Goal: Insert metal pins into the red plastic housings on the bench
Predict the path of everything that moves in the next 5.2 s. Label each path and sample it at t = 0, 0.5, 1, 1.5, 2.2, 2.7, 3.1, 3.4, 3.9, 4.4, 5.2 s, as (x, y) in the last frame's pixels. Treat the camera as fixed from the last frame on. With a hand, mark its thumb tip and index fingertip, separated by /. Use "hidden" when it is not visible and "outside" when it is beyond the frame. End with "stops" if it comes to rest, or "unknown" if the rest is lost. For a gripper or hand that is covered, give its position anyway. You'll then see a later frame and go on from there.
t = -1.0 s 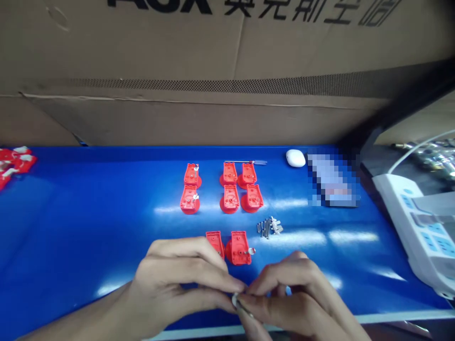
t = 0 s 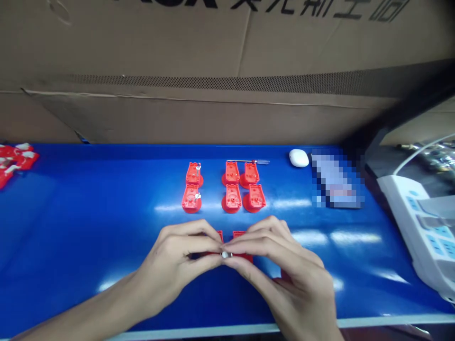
left hand: (225, 254)/(228, 264) (225, 254)/(225, 266) (229, 257)/(234, 262) (227, 255)/(226, 267) (224, 254)/(226, 264) (229, 264)/(234, 236) (223, 268)/(234, 228) (224, 269)/(234, 229) (228, 277)/(234, 232) stops
right hand: (230, 259)/(227, 253) (231, 258)/(225, 257) (231, 251)/(227, 246) (232, 256)/(219, 248) (228, 259)/(223, 257) (289, 240)/(285, 231) (272, 241)/(266, 223) (267, 234)/(263, 220) (265, 230)/(262, 223) (269, 232)/(266, 225) (265, 225)/(263, 224)

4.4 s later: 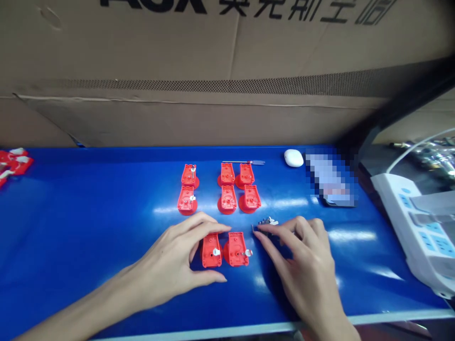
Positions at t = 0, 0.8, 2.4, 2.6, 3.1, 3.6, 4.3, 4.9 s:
left hand: (224, 277)/(231, 232) (225, 279)/(231, 233) outside/(254, 322) outside/(252, 324) (229, 304)/(243, 304) (198, 252)/(203, 253) (202, 251)/(208, 253) (203, 250)/(207, 252)

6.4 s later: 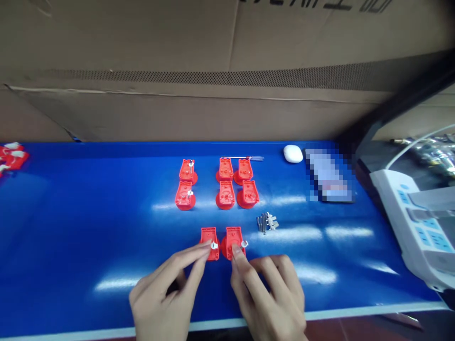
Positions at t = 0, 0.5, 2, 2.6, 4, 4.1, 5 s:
red plastic housing: (209, 242) (209, 243) (208, 242) (208, 242) (207, 243) (207, 241) (197, 237)
red plastic housing: (234, 242) (234, 243) (233, 243) (233, 243) (233, 243) (233, 243) (224, 239)
metal pin with white head: (214, 246) (214, 246) (214, 246) (214, 246) (214, 246) (213, 242) (203, 236)
left hand: (202, 256)/(206, 252) (202, 258)/(211, 255) (196, 262)/(205, 254) (194, 263)/(206, 257) (192, 268)/(206, 262) (189, 268)/(205, 260) (187, 259)/(196, 253)
right hand: (238, 260)/(235, 254) (239, 261)/(235, 254) (244, 273)/(238, 261) (241, 267)/(233, 255) (239, 267)/(235, 256) (243, 268)/(238, 255) (242, 261)/(228, 255)

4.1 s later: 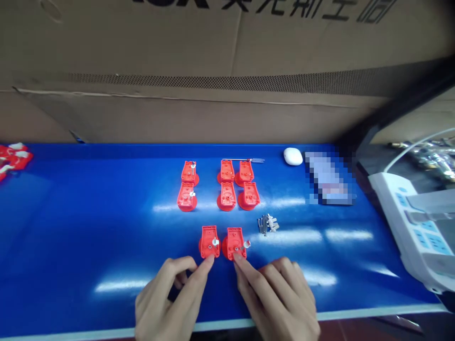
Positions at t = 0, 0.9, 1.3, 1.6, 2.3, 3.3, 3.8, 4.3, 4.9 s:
red plastic housing: (209, 242) (200, 236) (186, 246) (187, 244) (199, 235) (206, 197) stops
red plastic housing: (235, 243) (226, 239) (209, 221) (204, 199) (207, 173) stops
metal pin with white head: (215, 242) (206, 236) (189, 248) (190, 247) (204, 236) (209, 190) stops
left hand: (191, 269)/(207, 261) (189, 260)/(198, 253) (169, 284)/(185, 269) (166, 282)/(182, 272) (178, 271)/(197, 258) (188, 242)/(205, 212) (190, 236)/(206, 208) (218, 248)/(227, 226) (230, 242)/(237, 212)
right hand: (244, 268)/(239, 256) (243, 262)/(229, 255) (217, 237)/(212, 240) (211, 208)/(211, 218) (209, 177)/(217, 189) (266, 213)/(261, 208) (264, 216)/(259, 211) (248, 190)/(240, 182) (239, 189)/(222, 180)

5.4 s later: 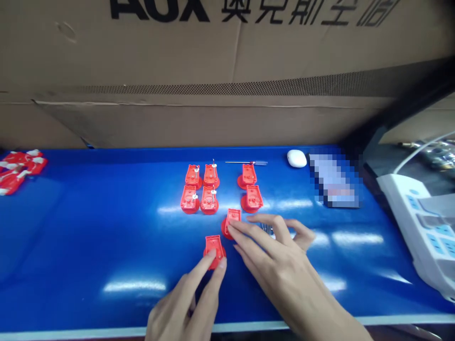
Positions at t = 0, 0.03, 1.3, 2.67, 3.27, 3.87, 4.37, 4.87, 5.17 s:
red plastic housing: (214, 251) (213, 251) (226, 239) (226, 234) (225, 235) stops
red plastic housing: (232, 224) (233, 226) (250, 238) stops
thin metal pin: hidden hidden hidden hidden hidden hidden (254, 275) (233, 266) (243, 276)
thin metal pin: hidden hidden hidden hidden hidden hidden (254, 278) (231, 266) (238, 273)
left hand: (201, 293)/(223, 272) (199, 292)/(221, 270) (205, 270)/(229, 258) (220, 260)/(235, 251) (221, 260)/(235, 252) (219, 261)/(235, 254) (238, 272)/(248, 260) (243, 275)/(244, 287) (244, 278)/(242, 287)
right hand: (247, 242)/(229, 231) (248, 246)/(230, 234) (269, 259)/(251, 250) (271, 233)/(271, 216) (269, 233)/(268, 217) (270, 233)/(269, 219) (253, 288)/(257, 249) (237, 284)/(234, 254) (248, 278)/(245, 277)

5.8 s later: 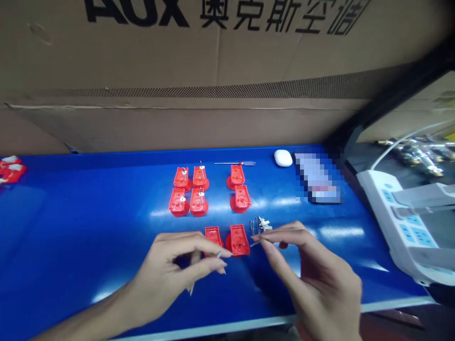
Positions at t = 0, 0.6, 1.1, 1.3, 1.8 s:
thin metal pin: (255, 243) (246, 243) (246, 245) stops
thin metal pin: (219, 254) (212, 238) hidden hidden hidden
left hand: (220, 262)/(230, 259) (213, 244)/(221, 246) (220, 261)/(232, 257) (224, 270)/(232, 266) (224, 270)/(231, 268)
right hand: (266, 247)/(264, 243) (259, 251)/(253, 245) (258, 251)/(250, 246) (256, 251)/(253, 250) (253, 250)/(256, 261)

